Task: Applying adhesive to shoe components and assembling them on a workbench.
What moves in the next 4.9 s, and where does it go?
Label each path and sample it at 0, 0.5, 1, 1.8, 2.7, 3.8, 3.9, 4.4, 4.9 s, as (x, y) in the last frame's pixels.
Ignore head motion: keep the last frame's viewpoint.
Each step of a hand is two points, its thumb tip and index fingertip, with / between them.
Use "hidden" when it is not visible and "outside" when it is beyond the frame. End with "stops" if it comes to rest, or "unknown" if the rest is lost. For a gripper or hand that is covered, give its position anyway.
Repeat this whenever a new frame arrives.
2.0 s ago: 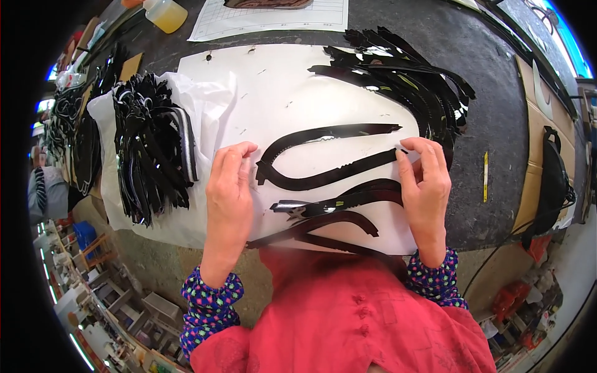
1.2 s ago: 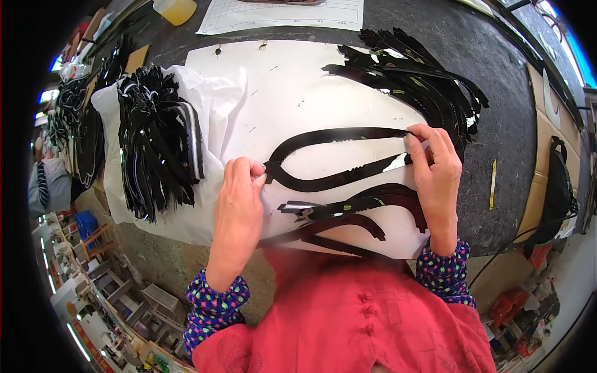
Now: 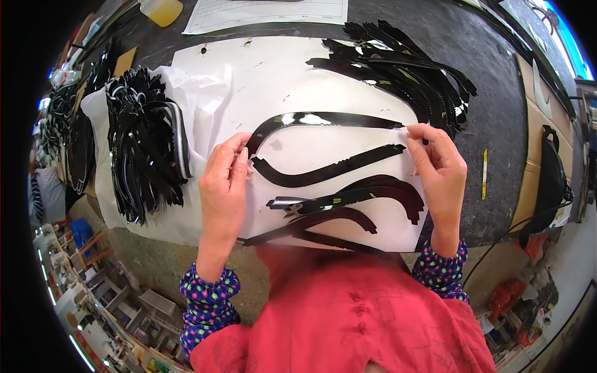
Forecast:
curved glossy black strip: (322, 118) (320, 119) (320, 119) (320, 119) (342, 156) (283, 173) (284, 176) (326, 174) (422, 117)
left hand: (244, 153)/(246, 136) (246, 150)/(248, 130) (265, 185)/(268, 165) (261, 172)/(261, 159) (250, 172)/(250, 170) (199, 180)/(200, 159) (200, 181)/(202, 161) (239, 175)/(245, 159) (275, 179)/(270, 163)
right hand: (411, 143)/(411, 127) (400, 160)/(402, 141) (399, 154)/(401, 140) (407, 146)/(410, 132) (420, 152)/(419, 150) (383, 255)/(380, 243) (380, 254)/(378, 241) (337, 196)/(324, 181) (422, 127)/(405, 118)

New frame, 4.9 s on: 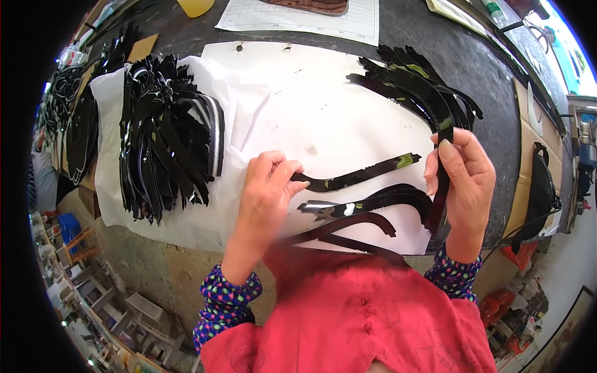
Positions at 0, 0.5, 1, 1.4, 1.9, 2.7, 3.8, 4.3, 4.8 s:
curved glossy black strip: (445, 135) (357, 115) (352, 129) (348, 114) (348, 105) (355, 98) (368, 85) stops
curved glossy black strip: (354, 177) (354, 177) (354, 177) (354, 177) (354, 177) (354, 177) (354, 177) (348, 181) (367, 175)
left hand: (299, 184)/(298, 168) (302, 187)/(304, 173) (306, 182)/(304, 167) (308, 178)/(304, 169) (308, 178)/(310, 166) (313, 174)/(317, 155) (86, 152)/(97, 158) (59, 154)/(55, 155) unknown
right hand: (446, 144)/(431, 135) (375, 122)/(366, 106) (373, 128)/(358, 123) (352, 115)/(359, 112) (355, 109)/(361, 107) (360, 101)/(367, 99) (388, 118)/(385, 100) (366, 181)/(364, 161) (381, 173)/(374, 163)

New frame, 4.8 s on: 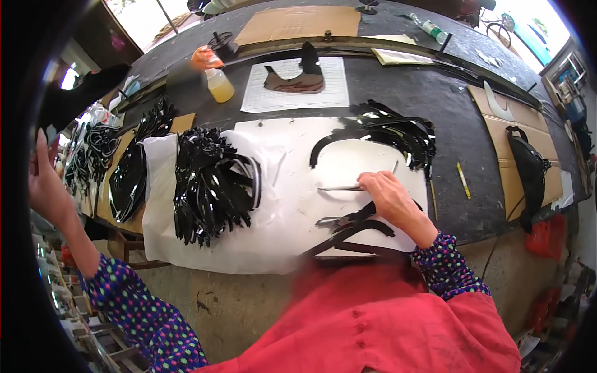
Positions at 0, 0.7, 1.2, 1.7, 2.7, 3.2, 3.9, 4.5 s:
curved glossy black strip: (353, 133) (353, 133) (353, 133) (353, 133) (353, 133) (336, 139) (309, 162) (401, 185)
curved glossy black strip: (356, 188) (476, 156) (475, 168) (466, 164) (361, 172) (397, 119) (391, 120) (391, 120)
black shoe upper with white lining: (143, 172) (283, 67) (302, 234) (303, 233) (318, 229) (323, 235) (323, 235) (303, 238)
right hand: (371, 191)/(363, 184) (481, 162)/(482, 153) (393, 188)/(388, 180) (468, 169)/(471, 161) (379, 177)/(367, 168) (406, 126)/(405, 123) (381, 152)/(378, 148) (398, 168)/(392, 171)

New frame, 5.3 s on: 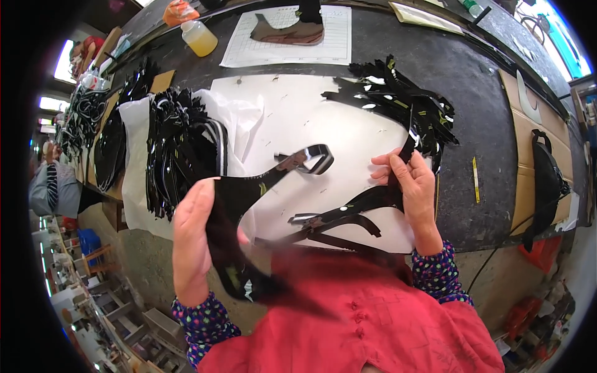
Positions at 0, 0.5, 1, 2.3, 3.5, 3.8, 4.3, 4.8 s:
curved glossy black strip: (407, 152) (335, 160) (425, 176) (358, 197) (361, 187) (357, 183) (353, 194) (348, 182)
black shoe upper with white lining: (229, 219) (211, 236) (240, 186) (229, 193) (228, 191) stops
left hand: (200, 181)/(224, 182) (173, 215)/(192, 211) (231, 164)/(232, 168) (288, 205)/(278, 190) (261, 197)/(268, 172) (262, 195)/(268, 176) (259, 190)/(265, 174) (271, 193)/(271, 177)
right hand: (394, 156)/(388, 155) (337, 156)/(323, 159) (411, 172)/(396, 165) (369, 190)/(371, 179) (398, 155)/(405, 134) (364, 173)/(358, 154) (358, 177)/(352, 169) (354, 172)/(350, 163)

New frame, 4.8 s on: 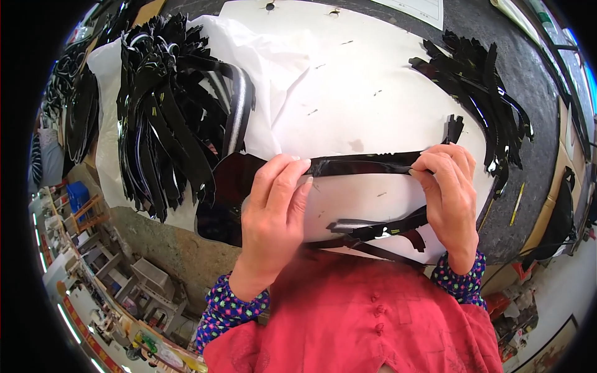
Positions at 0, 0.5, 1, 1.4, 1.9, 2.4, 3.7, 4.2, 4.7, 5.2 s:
curved glossy black strip: (390, 168) (389, 167) (385, 166) (384, 165) (385, 166) (407, 163) (393, 164) (417, 165) (421, 161) (422, 163)
left hand: (301, 181)/(304, 160) (305, 198)/(328, 173) (307, 202)/(336, 173) (309, 198)/(336, 168) (311, 198)/(336, 167) (299, 202)/(329, 167) (318, 209)/(335, 179) (413, 171)/(434, 143) (417, 173)/(439, 143) (417, 173)/(441, 142)
right hand: (416, 171)/(418, 163) (418, 171)/(418, 163) (416, 171)/(416, 163) (416, 170)/(415, 161) (417, 170)/(417, 161) (446, 166)/(452, 152) (449, 141)/(448, 148) (445, 150)/(448, 157) (447, 150)/(450, 156) (449, 149)/(454, 154)

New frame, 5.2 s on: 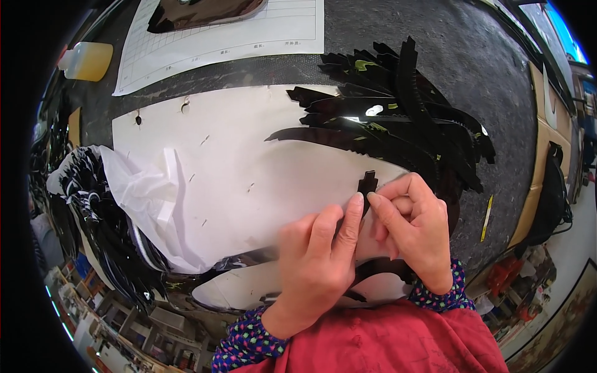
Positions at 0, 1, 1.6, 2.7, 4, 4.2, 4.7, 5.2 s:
curved glossy black strip: (340, 224) (331, 223) (305, 233) (284, 234) (291, 231) (295, 233) (294, 236) (291, 232)
black shoe upper with white lining: (185, 284) (185, 284) (185, 284) (167, 292) (170, 290) (171, 287) (178, 274) (172, 290)
left hand: (340, 232)/(357, 197) (311, 260)/(316, 231) (272, 286)/(278, 260) (214, 264)/(223, 254) (227, 256)/(229, 250) (231, 262)/(235, 257) (232, 263)/(233, 261) (227, 257)/(230, 250)
right hand: (373, 198)/(382, 198) (381, 180)/(384, 172) (368, 211)/(343, 201) (379, 217)/(327, 206) (379, 215)/(333, 204) (378, 213)/(332, 204) (374, 215)/(327, 208) (380, 212)/(329, 204)

